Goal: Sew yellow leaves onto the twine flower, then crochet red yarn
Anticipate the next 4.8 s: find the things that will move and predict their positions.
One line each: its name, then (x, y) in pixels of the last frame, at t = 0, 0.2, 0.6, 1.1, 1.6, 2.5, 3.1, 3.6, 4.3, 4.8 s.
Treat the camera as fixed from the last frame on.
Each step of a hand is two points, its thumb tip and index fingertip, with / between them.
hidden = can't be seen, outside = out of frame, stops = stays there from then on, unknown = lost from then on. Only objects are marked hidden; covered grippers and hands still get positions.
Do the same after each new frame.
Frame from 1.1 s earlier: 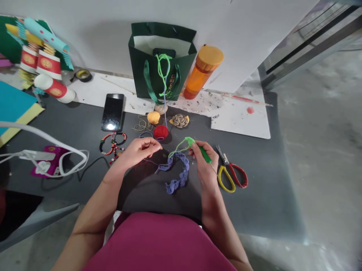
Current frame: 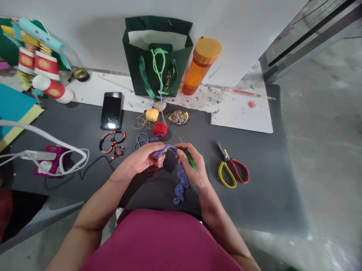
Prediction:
green-handled crochet hook: (190, 160) (195, 158) (204, 158) (199, 176) (193, 162) (205, 149) (177, 162) (216, 153) (222, 152) (208, 152)
red yarn ball: (160, 129) (160, 129) (160, 129) (160, 129) (160, 132) (197, 136) stops
purple crocheted strip: (181, 170) (183, 167) (191, 165) (181, 183) (170, 172) stops
small green crocheted leaf: hidden hidden (157, 153) (142, 151) stops
left hand: (167, 146)/(160, 154) (164, 142)/(158, 154) (147, 142)/(148, 147) (144, 135)/(144, 135) (163, 137)/(159, 126) (156, 140)/(157, 153) (153, 149)/(150, 153) (146, 143)/(150, 144) (163, 144)/(164, 148) (160, 146)/(160, 150)
right hand: (176, 150)/(173, 149) (179, 149)/(178, 148) (186, 151)/(187, 151) (179, 178)/(177, 181) (181, 147)/(174, 147) (190, 140)/(201, 129) (171, 148)/(160, 144) (205, 134)/(202, 142) (218, 136)/(215, 129) (197, 137)/(197, 144)

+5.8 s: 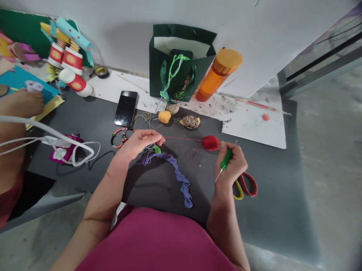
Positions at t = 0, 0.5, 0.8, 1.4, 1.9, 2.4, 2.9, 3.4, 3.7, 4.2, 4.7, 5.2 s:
green-handled crochet hook: (226, 159) (198, 165) (217, 158) (207, 166) (201, 169) (197, 169) (189, 170) (218, 167) (199, 170) (204, 173) (210, 169) (212, 167)
purple crocheted strip: (179, 175) (179, 175) (179, 175) (179, 175) (179, 175) (179, 175) (179, 175) (173, 177) (171, 166) stops
left hand: (164, 137)/(162, 144) (172, 148)/(172, 153) (170, 144)/(171, 150) (167, 141)/(167, 147) (169, 139)/(174, 129) (184, 157)/(180, 159) (183, 145)/(186, 146) (165, 157)/(171, 158) (172, 151)/(183, 133) (153, 126)/(169, 117) (181, 153)/(186, 155) (184, 154)/(184, 133)
right hand: (223, 142)/(218, 145) (184, 148)/(183, 155) (211, 143)/(208, 141) (192, 147)/(188, 153) (187, 151)/(186, 158) (184, 151)/(181, 156) (178, 151)/(176, 154) (205, 143)/(205, 150) (188, 151)/(184, 156) (186, 153)/(184, 158) (187, 150)/(189, 160) (193, 149)/(192, 156)

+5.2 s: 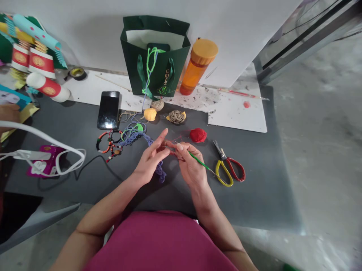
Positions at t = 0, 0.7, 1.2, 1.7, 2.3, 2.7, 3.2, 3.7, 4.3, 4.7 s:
green-handled crochet hook: (197, 160) (198, 159) (203, 158) (180, 164) (185, 164) (195, 163) (199, 162) (185, 164) (192, 161) (188, 163)
left hand: (170, 151)/(170, 130) (177, 155)/(160, 122) (176, 154)/(164, 125) (162, 147)/(162, 122) (154, 148)/(155, 127) (137, 129)/(136, 119) (141, 134)/(139, 121) (149, 148)/(153, 129) (153, 152)/(157, 139) (165, 166)/(172, 147)
right hand: (178, 145)/(178, 152) (178, 145)/(177, 152) (183, 141)/(179, 147) (161, 149)/(161, 152) (165, 152)/(170, 159) (172, 149)/(176, 156) (179, 146)/(176, 150) (169, 153)/(166, 138) (176, 147)/(176, 149) (169, 150)/(173, 145)

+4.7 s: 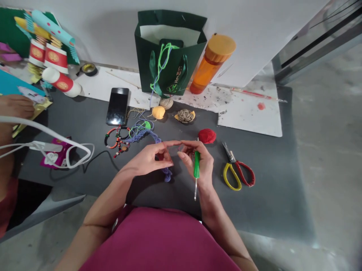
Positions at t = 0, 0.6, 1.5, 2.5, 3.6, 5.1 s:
left hand: (172, 165)/(180, 146) (176, 168)/(181, 137) (185, 159)/(180, 134) (192, 167)/(181, 169) (166, 158)/(165, 169) (169, 151)/(165, 157)
right hand: (177, 150)/(181, 145) (176, 148)/(178, 153) (180, 148)/(181, 152) (187, 146)/(187, 147) (176, 144)/(170, 142) (182, 143)/(183, 151)

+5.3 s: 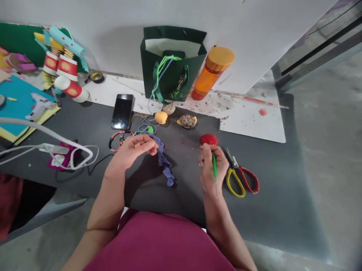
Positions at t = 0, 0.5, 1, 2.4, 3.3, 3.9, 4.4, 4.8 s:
green-handled crochet hook: (214, 165) (201, 171) (196, 171) (201, 169) (201, 169) (194, 168) (194, 172) (219, 171)
left hand: (158, 143)/(155, 150) (168, 148)/(166, 155) (177, 157)/(178, 162) (172, 161)/(179, 166) (184, 158)/(181, 138) (177, 156)/(180, 132) (169, 153)/(173, 134) (171, 153)/(173, 133)
right hand: (204, 143)/(201, 151) (190, 149)/(188, 143) (177, 152)/(176, 158) (181, 153)/(180, 160) (183, 150)/(182, 155) (180, 150)/(173, 152) (174, 154)/(179, 165) (197, 150)/(188, 150)

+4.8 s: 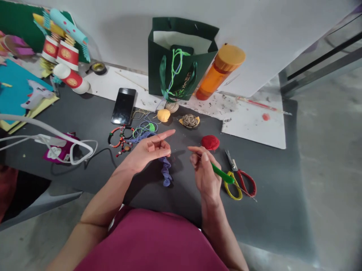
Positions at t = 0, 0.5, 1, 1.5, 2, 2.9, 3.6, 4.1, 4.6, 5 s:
green-handled crochet hook: (222, 174) (217, 166) (210, 163) (203, 151) (202, 145) (201, 159) (189, 162) (195, 158) (193, 158) (195, 162)
left hand: (173, 152)/(176, 132) (180, 160)/(184, 140) (182, 158)/(183, 140) (180, 153)/(179, 138) (180, 151)/(177, 136) (177, 160)/(182, 140) (176, 149)/(175, 130) (173, 150)/(180, 137) (180, 157)/(181, 133) (178, 152)/(172, 125)
right hand: (200, 151)/(191, 150) (199, 153)/(189, 161) (185, 153)/(186, 158) (200, 149)/(209, 135) (195, 151)/(199, 134) (192, 156)/(190, 157) (183, 160)/(181, 153) (188, 154)/(180, 154) (185, 158)/(181, 156) (182, 158)/(182, 155)

